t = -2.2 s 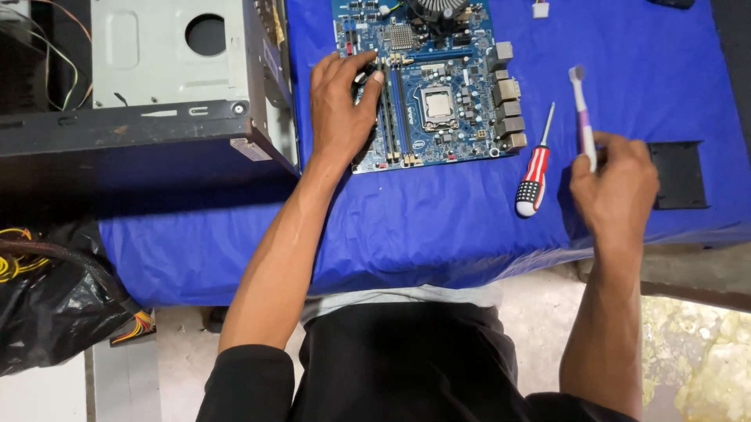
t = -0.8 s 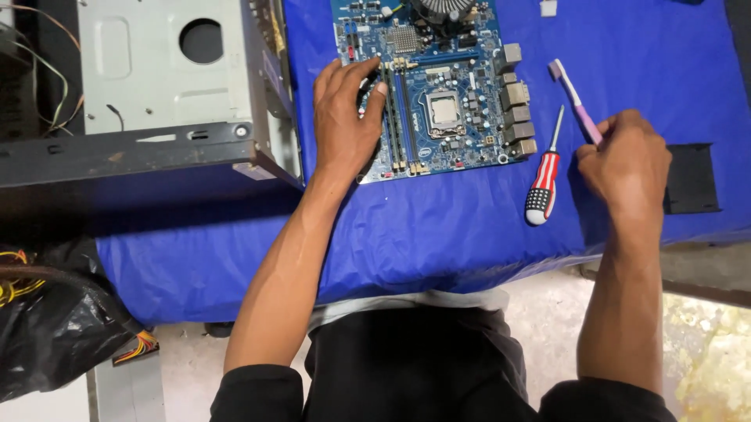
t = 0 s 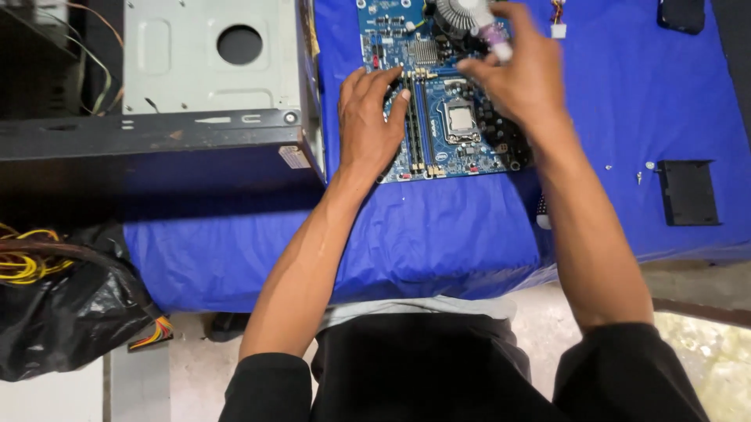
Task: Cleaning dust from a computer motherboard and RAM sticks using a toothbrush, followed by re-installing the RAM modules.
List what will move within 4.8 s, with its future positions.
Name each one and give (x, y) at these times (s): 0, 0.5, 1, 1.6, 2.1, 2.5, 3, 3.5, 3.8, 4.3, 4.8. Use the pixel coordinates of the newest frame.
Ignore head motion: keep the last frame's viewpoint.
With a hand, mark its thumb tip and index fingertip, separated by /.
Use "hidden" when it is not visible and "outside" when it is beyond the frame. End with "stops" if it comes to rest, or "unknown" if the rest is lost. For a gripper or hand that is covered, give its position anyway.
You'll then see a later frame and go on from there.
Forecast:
pink and white toothbrush: (490, 33) outside (567, 57) (495, 111) (530, 107) (469, 161) (464, 144) (510, 132) (495, 133) (583, 133) (515, 120)
black Intel CPU cooler fan: (460, 14) (457, 7) (483, 105) (416, 88) (430, 94) (428, 87) (424, 90) (421, 87) (424, 88) (411, 81) (436, 97)
left hand: (403, 93)/(398, 69) (418, 77)/(377, 27) (473, 150)/(454, 43) (386, 79)/(429, 37) (397, 84)/(451, 43) (390, 81)/(433, 33) (392, 84)/(431, 39) (388, 83)/(430, 37) (384, 85)/(427, 61) (376, 82)/(416, 27) (404, 83)/(451, 43)
right hand: (458, 68)/(488, 11) (492, 14)/(506, 19) (512, 66)/(513, 55) (509, 146)/(509, 105) (528, 136)/(524, 116) (442, 173)/(461, 121) (442, 162)/(468, 103) (461, 153)/(475, 104) (452, 155)/(469, 99) (512, 137)/(493, 183) (455, 156)/(490, 101)

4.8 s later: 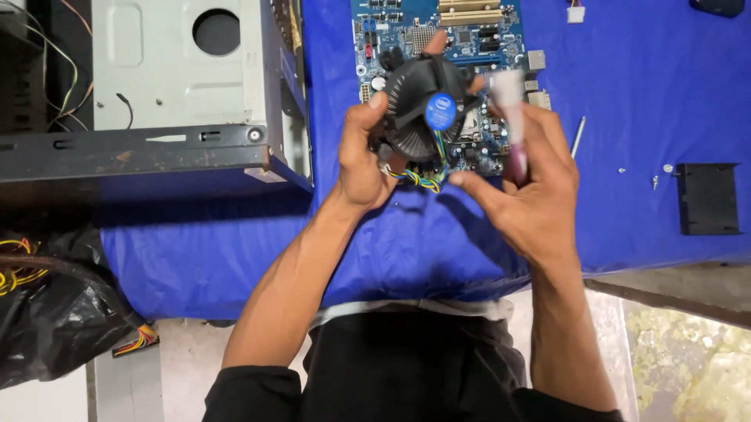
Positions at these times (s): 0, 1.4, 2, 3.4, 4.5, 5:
pink and white toothbrush: (515, 135) (491, 82) (496, 83) (503, 97) (493, 116) (493, 102)
black Intel CPU cooler fan: (426, 105) (469, 107) (468, 105) (472, 105) (478, 104) (476, 111)
left hand: (386, 94)/(445, 42) (437, 130)/(440, 82) (427, 129)/(431, 72) (446, 144)/(452, 111) (452, 139)/(442, 132) (451, 147)/(440, 138)
right hand: (446, 173)/(487, 111) (495, 140)/(501, 75) (498, 145)/(501, 62) (505, 137)/(508, 123) (514, 135)/(516, 129) (510, 138)/(518, 128)

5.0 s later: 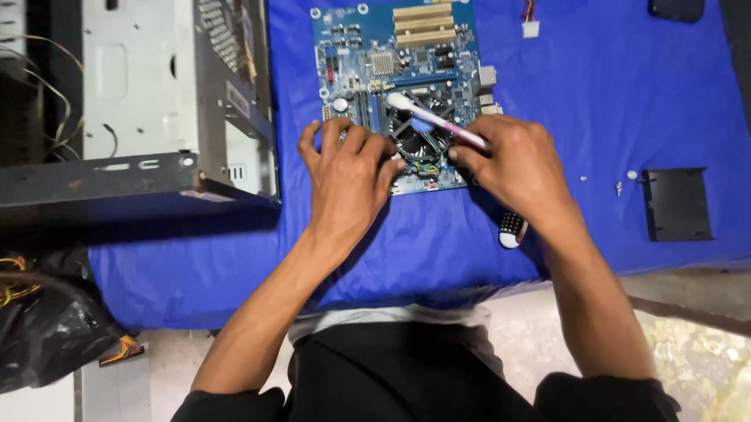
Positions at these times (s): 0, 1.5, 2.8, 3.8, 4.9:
pink and white toothbrush: (439, 121) (454, 101) (429, 79) (430, 78) (435, 65)
left hand: (400, 164)/(388, 156) (382, 141)/(378, 129) (384, 103)/(392, 93) stops
right hand: (457, 154)/(465, 144) (474, 128)/(479, 113) (449, 99)/(445, 84) (456, 104)/(443, 90) (445, 93)/(464, 87)

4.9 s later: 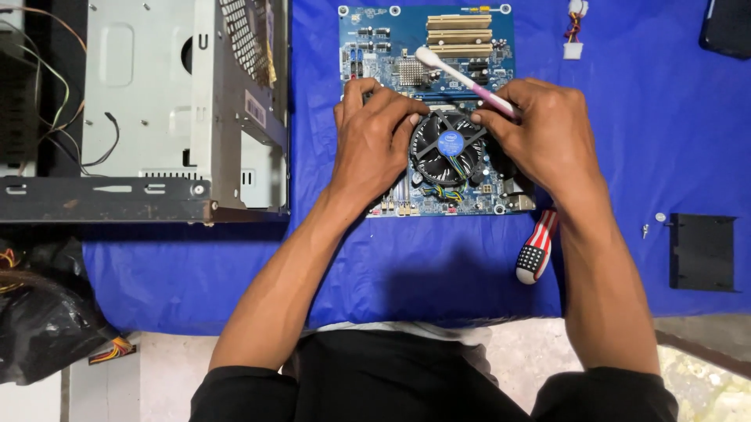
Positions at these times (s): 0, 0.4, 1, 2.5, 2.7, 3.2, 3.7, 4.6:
pink and white toothbrush: (469, 84) (463, 85) (470, 92) (475, 87) (581, 88) (580, 166) stops
left hand: (415, 117)/(425, 113) (415, 118)/(425, 113) (412, 120)/(425, 118) (414, 123)/(419, 110) (417, 156)/(408, 157) (455, 218)/(454, 208) (449, 213)/(447, 209) (401, 156)/(399, 137)
right hand: (476, 116)/(498, 112) (490, 117)/(468, 108) (480, 130)/(477, 122) (483, 126)/(488, 96) (591, 131)/(595, 107) (500, 219)/(499, 207) (455, 215)/(473, 192) (459, 221)/(473, 201)

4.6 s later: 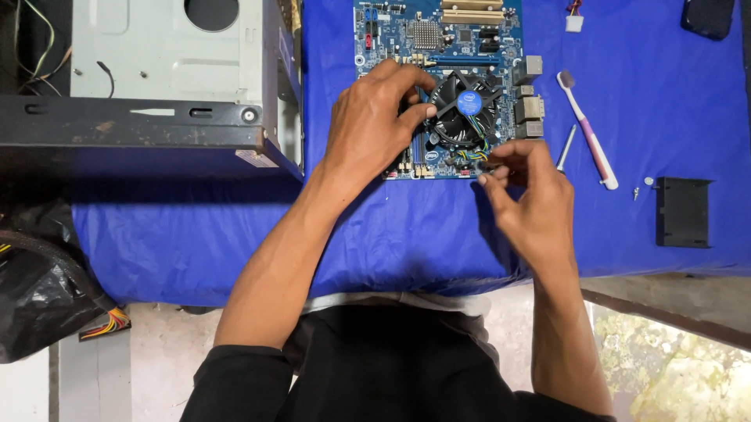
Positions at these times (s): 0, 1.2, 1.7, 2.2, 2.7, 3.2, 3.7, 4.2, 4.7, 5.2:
pink and white toothbrush: (587, 129) (587, 129) (587, 129) (587, 129) (587, 129) (587, 129) (587, 129) (587, 129) (590, 149) (508, 148)
left hand: (431, 110)/(432, 89) (436, 113)/(437, 92) (435, 113)/(437, 92) (436, 112)/(440, 92) (436, 114)/(437, 93) (436, 114)/(437, 94) (438, 115)/(439, 95) (442, 105)/(446, 90) (458, 105)/(459, 91) (395, 81)/(353, 36)
right hand: (484, 177)/(500, 155) (480, 169)/(487, 170) (483, 172)/(488, 172) (478, 170)/(486, 168) (472, 173)/(480, 168) (471, 170)/(479, 170) (473, 175)/(477, 177) (617, 162)/(628, 139) (622, 193)/(619, 176) (521, 174)/(543, 161)

